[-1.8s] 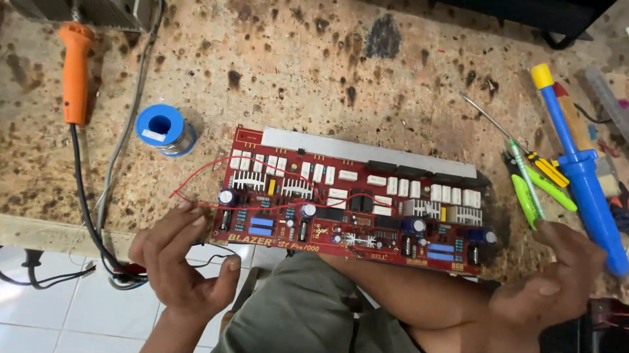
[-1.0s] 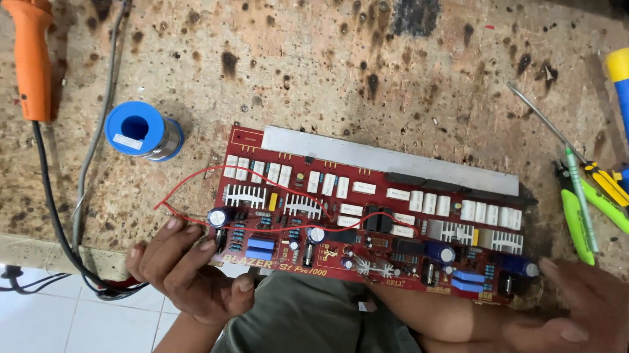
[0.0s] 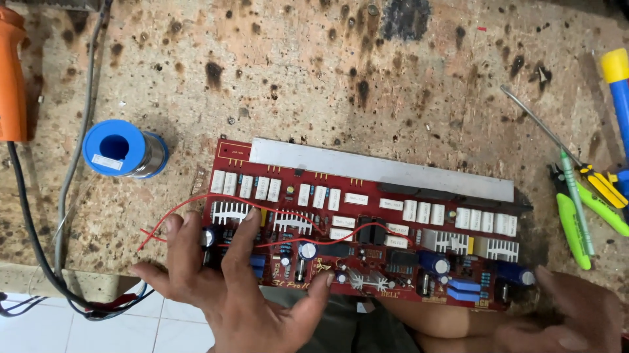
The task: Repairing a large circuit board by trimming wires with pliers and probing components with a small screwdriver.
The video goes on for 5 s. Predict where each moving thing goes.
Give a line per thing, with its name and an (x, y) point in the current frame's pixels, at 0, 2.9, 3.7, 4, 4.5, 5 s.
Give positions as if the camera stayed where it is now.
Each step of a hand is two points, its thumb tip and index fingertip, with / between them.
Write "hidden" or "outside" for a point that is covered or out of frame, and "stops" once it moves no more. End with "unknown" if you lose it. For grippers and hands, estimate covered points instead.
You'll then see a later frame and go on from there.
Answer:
left hand: (327, 272)/(255, 220) (249, 294)/(204, 310) (259, 291)/(222, 281) (256, 291)/(225, 280) (256, 292)/(228, 270) (257, 292)/(232, 273)

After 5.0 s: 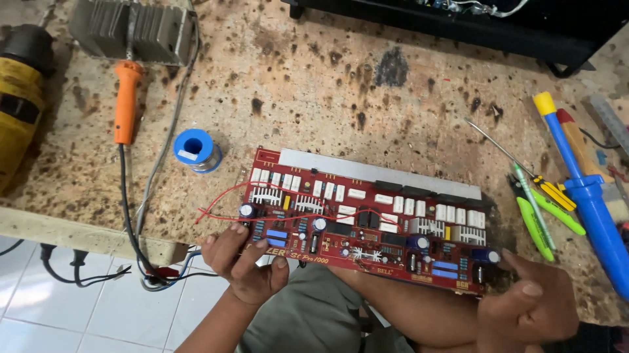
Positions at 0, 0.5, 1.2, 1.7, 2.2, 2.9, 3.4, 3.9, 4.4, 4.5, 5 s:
left hand: (279, 262)/(261, 244) (282, 260)/(270, 239) (279, 260)/(274, 229) (281, 261)/(271, 236) (281, 260)/(258, 243) (280, 262)/(287, 254) (285, 272)/(297, 262) (285, 261)/(276, 256) (290, 263)/(286, 246) (297, 265)/(288, 246) (298, 261)/(288, 246)
right hand: (539, 279)/(500, 252) (523, 266)/(498, 250) (535, 279)/(500, 251) (540, 281)/(501, 251) (537, 279)/(499, 255) (539, 280)/(497, 255) (539, 280)/(496, 253) (536, 277)/(496, 253) (538, 282)/(494, 251) stops

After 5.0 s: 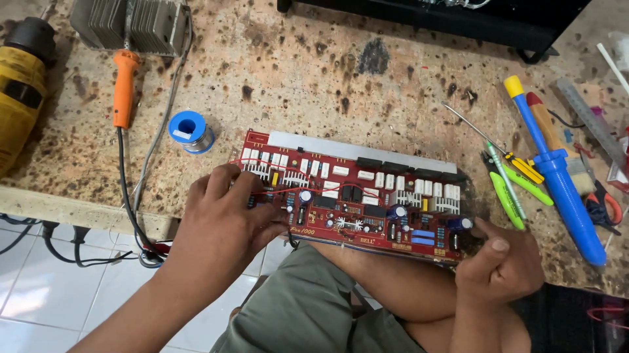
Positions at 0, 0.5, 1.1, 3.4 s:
left hand: (288, 230)/(278, 216) (287, 213)/(276, 210) (283, 227)/(282, 216) (321, 315)/(318, 305)
right hand: (504, 240)/(472, 223) (503, 239)/(473, 223) (504, 239)/(475, 225) (610, 206)/(612, 197)

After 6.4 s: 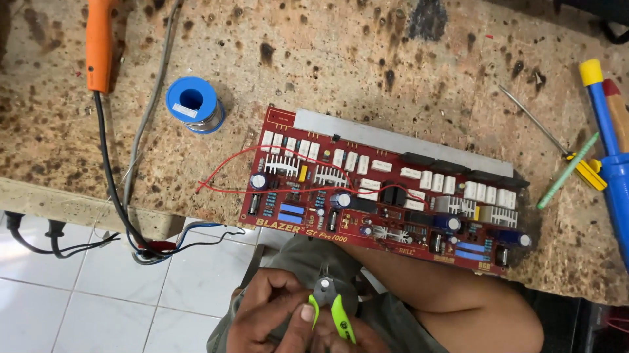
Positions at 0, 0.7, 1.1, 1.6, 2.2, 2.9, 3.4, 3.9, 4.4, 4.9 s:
green-handled cutting pliers: (328, 310) (313, 280) (317, 274) (314, 274) (314, 275) (314, 271) (310, 269) (310, 268) (305, 270) (306, 284)
left hand: (310, 300)/(318, 303) (247, 211)/(253, 197) (251, 215)/(259, 196) (252, 216)/(259, 196) (252, 217)/(260, 194) (249, 218)/(259, 195) (251, 219)/(258, 197) (251, 220)/(258, 196) (248, 221)/(258, 197) (231, 315)/(245, 258)
right hand: (335, 327)/(291, 316) (332, 285)/(281, 275) (334, 280)/(285, 274) (331, 278)/(281, 270) (329, 280)/(281, 272) (324, 279)/(281, 262) (321, 273)/(282, 258) (322, 273)/(282, 259) (313, 270)/(279, 273) unknown

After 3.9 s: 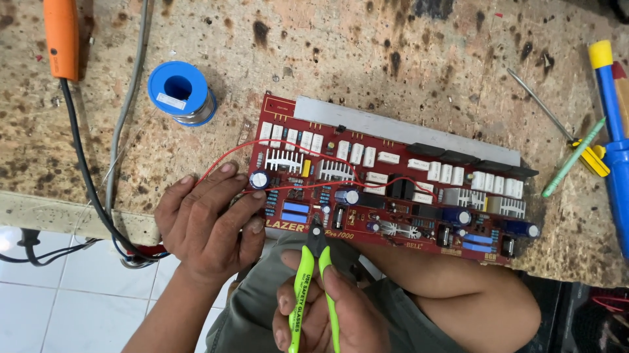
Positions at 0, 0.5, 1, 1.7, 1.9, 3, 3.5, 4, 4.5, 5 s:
green-handled cutting pliers: (314, 265) (309, 267) (311, 282) (313, 302) (339, 284) (303, 292) (355, 310) (392, 323) (423, 290) (429, 287)
left hand: (254, 222)/(260, 195) (252, 224)/(260, 196) (239, 326)/(247, 260) (235, 219)/(228, 204) (235, 218)/(232, 206) (262, 245)/(268, 236) (290, 255)/(281, 243) (290, 259)/(278, 230) (279, 302)/(292, 269) (509, 254)/(503, 243)
right hand: (329, 271)/(285, 257) (320, 269)/(283, 272) unknown

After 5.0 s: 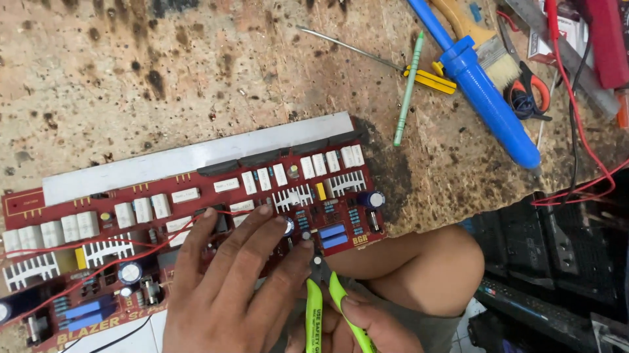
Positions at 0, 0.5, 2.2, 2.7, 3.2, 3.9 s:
green-handled cutting pliers: (321, 294) (319, 291) (383, 300) (450, 144) (415, 119) (416, 120)
left hand: (301, 268)/(307, 249) (307, 244)/(309, 237) (137, 321)/(146, 321) (255, 298)/(227, 266) (279, 282)/(237, 252) (272, 288)/(232, 254)

